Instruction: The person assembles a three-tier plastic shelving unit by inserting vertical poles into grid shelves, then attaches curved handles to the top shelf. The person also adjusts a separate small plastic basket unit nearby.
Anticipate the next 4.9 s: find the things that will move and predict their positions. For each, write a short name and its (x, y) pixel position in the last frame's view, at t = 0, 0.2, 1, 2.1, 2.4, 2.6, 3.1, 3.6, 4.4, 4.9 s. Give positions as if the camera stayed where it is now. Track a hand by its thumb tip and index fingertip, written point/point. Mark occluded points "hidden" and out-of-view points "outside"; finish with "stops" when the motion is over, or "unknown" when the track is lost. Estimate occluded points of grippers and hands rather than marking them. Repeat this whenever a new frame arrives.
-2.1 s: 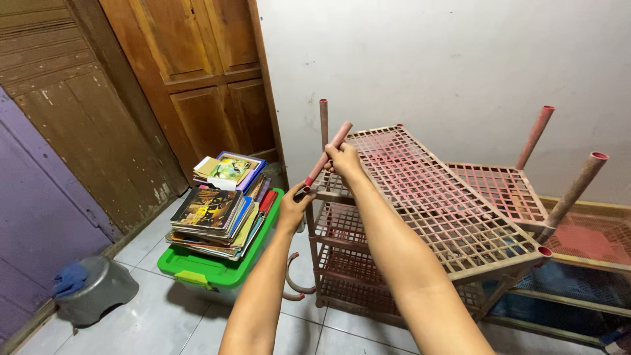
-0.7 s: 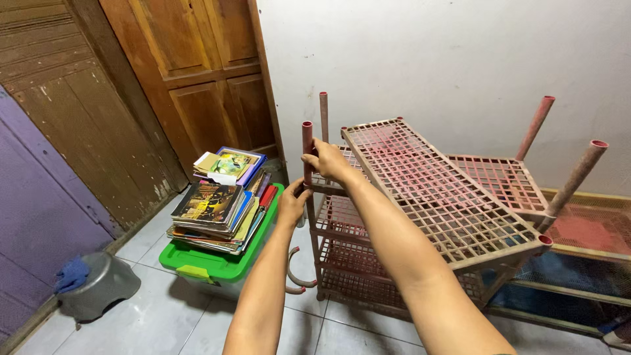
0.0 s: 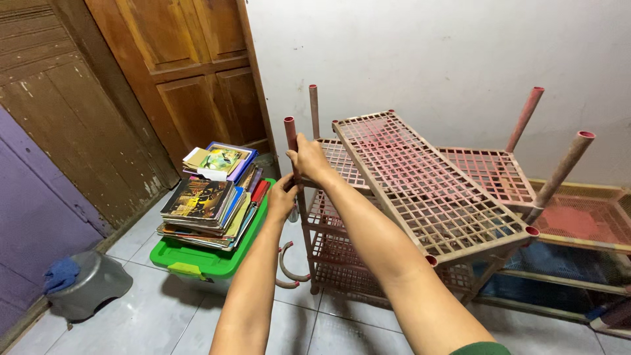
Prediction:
plastic grid shelf panel: (422, 179) (422, 179) (422, 179) (427, 169) (442, 138) (441, 122) (458, 120) (454, 83) (419, 78) (412, 83)
left hand: (301, 186)/(296, 173) (300, 184)/(296, 172) (307, 184)/(302, 173) (413, 186)/(417, 183) (445, 182)/(440, 172) (467, 177)/(454, 167) (392, 147)/(382, 150) (276, 86)/(275, 75) (280, 80)/(276, 82) (278, 76)/(281, 81)
right hand: (287, 152)/(298, 144) (287, 151)/(298, 144) (313, 160)/(320, 153) (466, 218)/(474, 209) (514, 234)/(547, 221) (557, 232)/(577, 219) outside outside (597, 81)/(577, 95) (586, 80)/(574, 94)

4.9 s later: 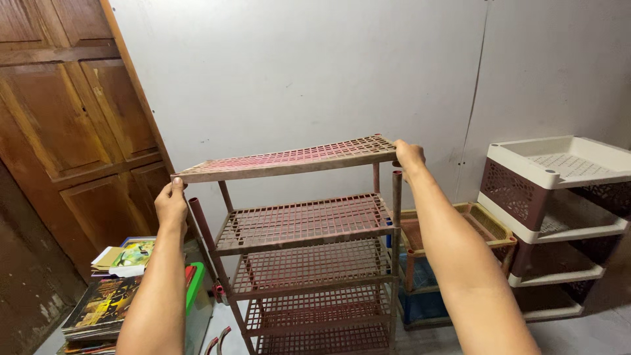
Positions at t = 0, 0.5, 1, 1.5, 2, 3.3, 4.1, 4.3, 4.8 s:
plastic grid shelf panel: (288, 160) (290, 159) (291, 160) (294, 164) (291, 167) (288, 154) (289, 163) (290, 164) (303, 166)
left hand: (178, 170)/(183, 173) (183, 171)/(187, 176) (185, 172)/(190, 177) (219, 189)/(196, 193) (292, 174)/(293, 175) (298, 162)/(292, 161) (301, 171)/(295, 170) (301, 174)/(293, 172) (291, 183)/(294, 185)
right hand: (396, 143)/(396, 152) (395, 144)/(397, 153) (396, 144)/(395, 152) (396, 150)/(394, 152) (399, 148)/(393, 155) (402, 157)/(391, 165) (402, 162)/(393, 157) (392, 164)/(389, 157) (314, 185)/(316, 176)

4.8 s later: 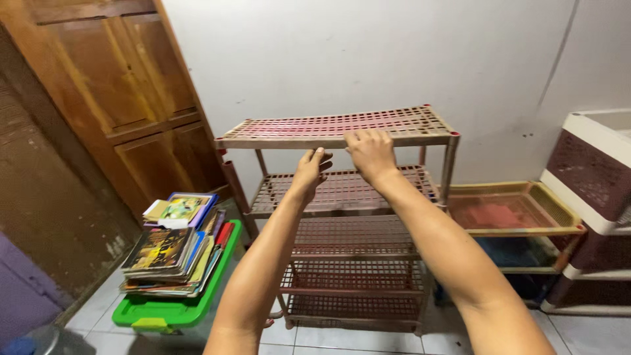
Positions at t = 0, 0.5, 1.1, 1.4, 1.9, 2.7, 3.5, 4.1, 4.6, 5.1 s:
plastic grid shelf panel: (335, 127) (345, 123) (343, 124) (346, 124) (346, 125) (356, 133) (341, 141) (346, 150) (344, 164) (337, 160)
left hand: (321, 145)/(325, 147) (230, 137)/(244, 134) (219, 144)/(215, 132) (219, 147)/(217, 137) (220, 155)/(218, 145) (261, 163)/(254, 142) (296, 167)/(297, 151) (267, 154)/(271, 146) (261, 144)/(243, 135) (286, 162)/(274, 152)
right hand: (346, 148)/(349, 139) (321, 147)/(321, 134) (318, 139)/(312, 134) (319, 141)/(314, 136) (319, 146)/(312, 138) (377, 131)/(389, 124) (410, 113)/(433, 90) (411, 130)/(437, 113) (415, 144)/(442, 123) (429, 114)/(431, 129)

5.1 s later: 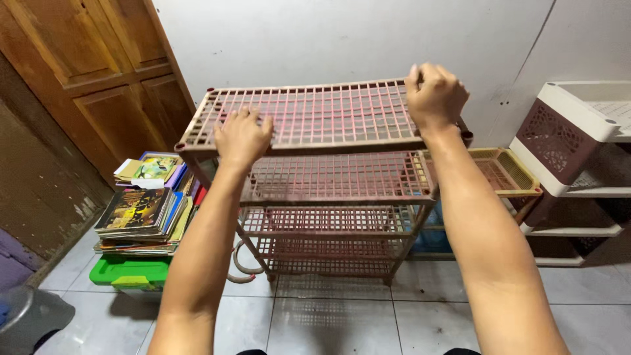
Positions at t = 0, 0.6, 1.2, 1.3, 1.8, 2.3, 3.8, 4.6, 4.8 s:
red plastic pole: (199, 173) (199, 173) (199, 173) (199, 173) (219, 134) (225, 129) (259, 154) stops
plastic grid shelf panel: (320, 118) (323, 91) (322, 93) (322, 93) (322, 84) (326, 78) hidden hidden hidden
red tiered plastic rack: (327, 219) (327, 219) (327, 219) (327, 219) (328, 195) (330, 190) (354, 195) stops
curved plastic handle: (238, 264) (238, 264) (238, 264) (238, 264) (238, 264) (238, 264) (238, 264) (247, 268) (250, 269)
left hand: (267, 119)/(255, 109) (273, 131)/(264, 105) (238, 168)/(209, 157) (240, 185)/(226, 175) (249, 197)/(239, 193) (253, 191)/(244, 187) (252, 285)/(245, 280) (260, 296)/(255, 285) (257, 290)/(253, 284)
right hand: (415, 70)/(415, 88) (373, 123)/(386, 94) (415, 164)/(436, 148) (409, 184)/(436, 171) (402, 196)/(412, 196) (402, 194)/(413, 194) (268, 282)/(269, 279) (266, 298)/(261, 288) (263, 295)/(263, 291)

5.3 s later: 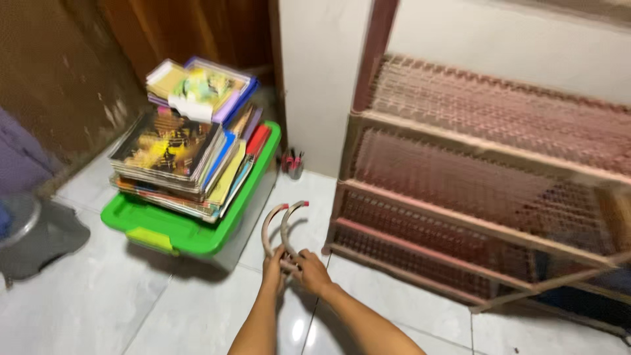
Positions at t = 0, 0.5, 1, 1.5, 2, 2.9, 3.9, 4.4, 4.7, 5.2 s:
curved plastic handle: (265, 235) (284, 187) (432, 28) outside outside outside outside outside outside outside
curved plastic handle: (285, 231) (318, 199) outside outside outside hidden hidden hidden hidden hidden
left hand: (282, 241)/(287, 243) (310, 210)/(305, 208) (505, 167)/(505, 115) outside outside outside outside outside outside outside
right hand: (293, 275)/(292, 261) (326, 259)/(327, 241) (521, 242)/(557, 206) outside outside outside outside outside outside unknown

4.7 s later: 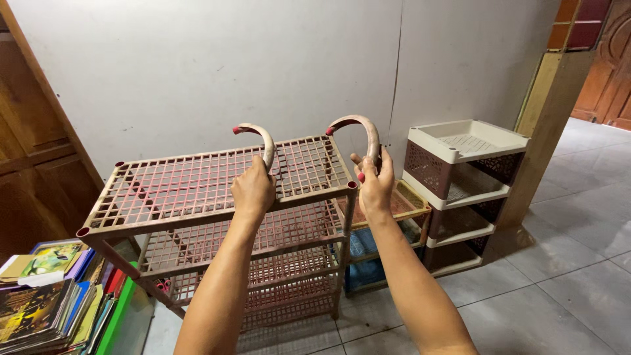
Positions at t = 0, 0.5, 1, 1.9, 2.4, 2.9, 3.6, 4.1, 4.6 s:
curved plastic handle: (266, 138) (267, 139) (267, 141) (268, 140) (266, 141) (267, 140) (267, 142) (270, 147) (272, 163)
curved plastic handle: (367, 123) (348, 127) (347, 128) (341, 132) (340, 135) (339, 132) (342, 143) stops
left hand: (270, 175)/(260, 170) (268, 176)/(260, 171) (269, 177)/(261, 172) (269, 176)/(260, 171) (266, 176)/(259, 171) (264, 175)/(259, 170) (265, 179)/(260, 175) (268, 179)/(261, 173) (249, 188)/(238, 179)
right hand: (368, 158)/(375, 144) (350, 162)/(358, 141) (348, 162)/(343, 163) (344, 163)/(354, 143) (344, 160)/(350, 139) (343, 137)/(344, 112) (338, 130)/(332, 124) (297, 150)/(293, 131) (266, 168)/(266, 161)

